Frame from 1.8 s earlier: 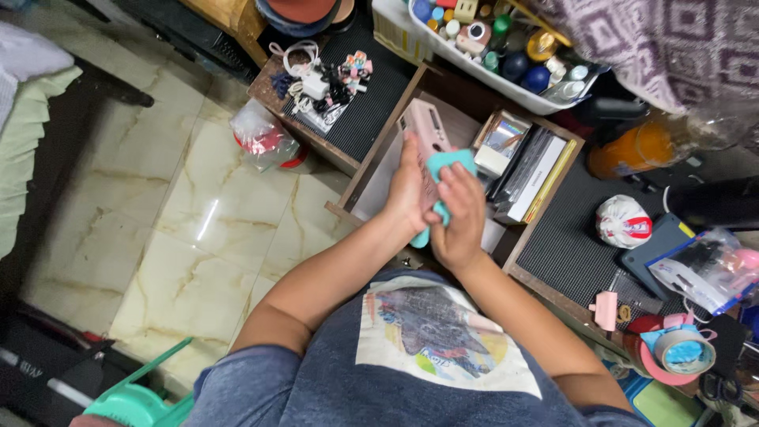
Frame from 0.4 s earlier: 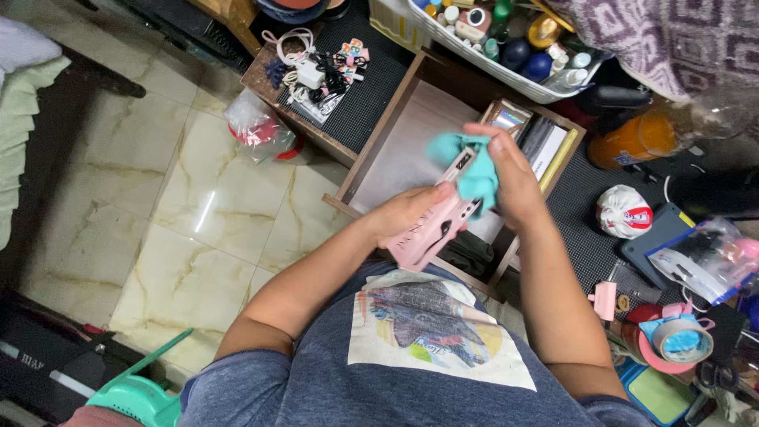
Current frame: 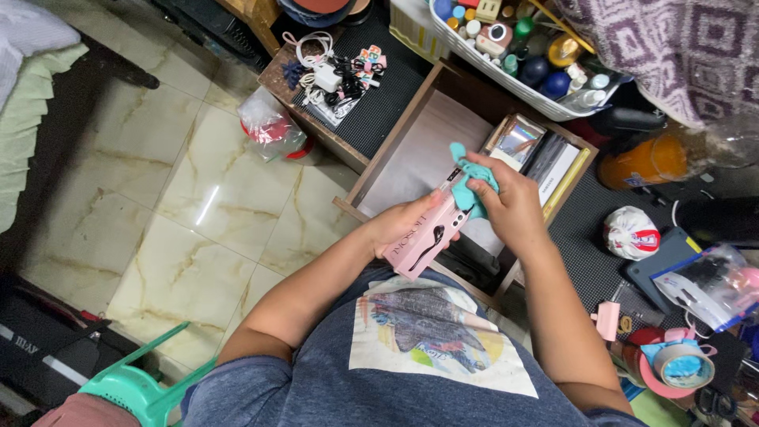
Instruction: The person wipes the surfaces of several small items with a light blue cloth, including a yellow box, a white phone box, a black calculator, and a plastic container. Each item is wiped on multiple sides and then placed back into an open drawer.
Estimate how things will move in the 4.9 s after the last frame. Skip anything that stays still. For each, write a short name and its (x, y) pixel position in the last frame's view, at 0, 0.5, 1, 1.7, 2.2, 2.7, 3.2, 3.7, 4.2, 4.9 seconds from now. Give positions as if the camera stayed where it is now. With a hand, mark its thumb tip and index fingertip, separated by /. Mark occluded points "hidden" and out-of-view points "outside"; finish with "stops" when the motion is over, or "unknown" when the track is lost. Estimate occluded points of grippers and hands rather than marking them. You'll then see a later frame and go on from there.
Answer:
pink rectangular box: (429, 228) (430, 189) (470, 152) (477, 157) (431, 133) stops
light blue cloth: (472, 181) (504, 196) (495, 240) (535, 277) (637, 283) (609, 292) (542, 233) (424, 222) (446, 231) (426, 271)
white and red plastic-wrapped bundle: (631, 232) (631, 232) (631, 232) (631, 232) (631, 232) (595, 244) (472, 197) (411, 199) (435, 222) (422, 189)
left hand: (435, 190)/(457, 217) (434, 166)/(440, 180) (475, 136)/(466, 135) (490, 148)/(487, 132) (602, 270)/(620, 252) (646, 261)/(626, 225) (510, 220)/(515, 183) (404, 224)/(411, 189) (400, 220)/(413, 193) (377, 188)/(395, 167)
right hand: (468, 180)/(470, 154) (503, 186)/(516, 179) (498, 230)/(511, 225) (550, 270)/(563, 266) (630, 280)/(689, 272) (611, 288)/(626, 276) (499, 248)/(520, 213) (426, 214)/(435, 171) (449, 242)/(461, 182) (442, 249)/(433, 214)

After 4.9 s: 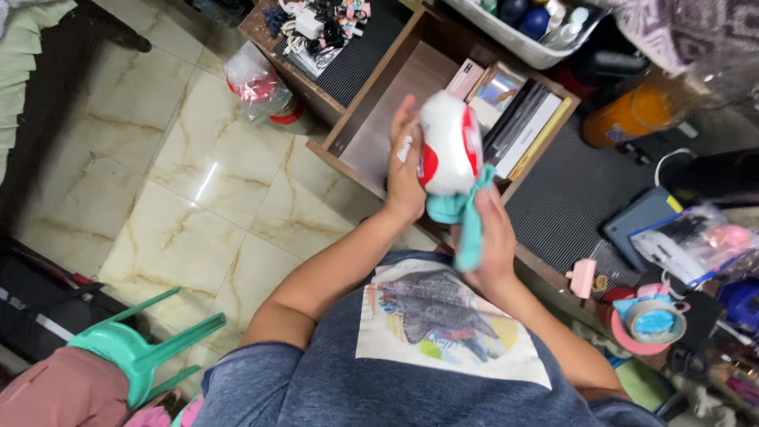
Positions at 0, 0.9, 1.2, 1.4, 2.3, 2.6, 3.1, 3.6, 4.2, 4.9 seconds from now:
light blue cloth: (465, 213) (420, 226) (443, 166) (450, 215) (426, 138) (427, 142) (441, 157) (446, 158) (464, 150) (542, 213)
white and red plastic-wrapped bundle: (447, 145) (394, 166) (420, 189) (426, 179) (412, 152) (419, 103) (436, 44) (426, 49) (420, 44) (418, 49)
left hand: (413, 132)/(429, 113) (369, 154)/(385, 154) (411, 165)/(419, 162) (399, 155)/(409, 155) (415, 117)/(420, 123) (412, 61)/(411, 61) (439, 42)/(445, 3) (421, 24)/(422, 7) (428, 62)/(434, 53) (543, 186)/(563, 174)
right hand: (484, 189)/(470, 158) (433, 197)/(435, 161) (443, 184)/(444, 149) (456, 181)/(450, 150) (431, 130)/(435, 96) (443, 120)/(439, 109) (447, 140)/(451, 136) (433, 151)/(454, 138) (447, 168)/(452, 154) (556, 217)/(561, 209)

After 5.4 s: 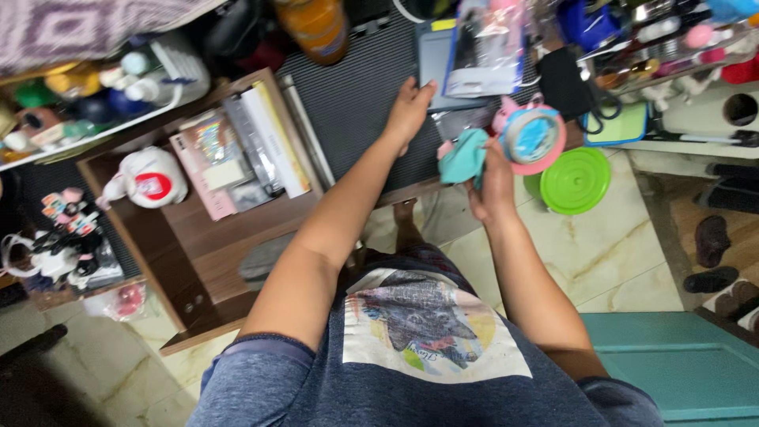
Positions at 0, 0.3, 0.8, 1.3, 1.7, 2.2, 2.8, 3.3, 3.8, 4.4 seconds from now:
light blue cloth: (464, 157) (473, 151) (396, 146) (77, 303) outside outside outside outside (82, 395) (85, 337)
dark calculator with yellow sticker: (444, 65) (429, 74) (355, 142) (171, 261) (107, 306) (36, 365) (110, 323) (86, 329) (63, 345) (113, 346)
left hand: (432, 83)/(412, 79) (427, 90)/(422, 87) (355, 180)/(324, 145) (129, 332)/(167, 274) (81, 390)/(93, 336) outside/(36, 399) (75, 398)/(81, 335) outside/(76, 348) outside/(54, 366) outside/(106, 375)
right hand: (484, 144)/(473, 139) (490, 140)/(485, 137) (413, 151)/(404, 136) (133, 335)/(90, 294) (69, 420)/(22, 386) outside outside outside (122, 414)/(75, 386) (106, 353)/(56, 316)

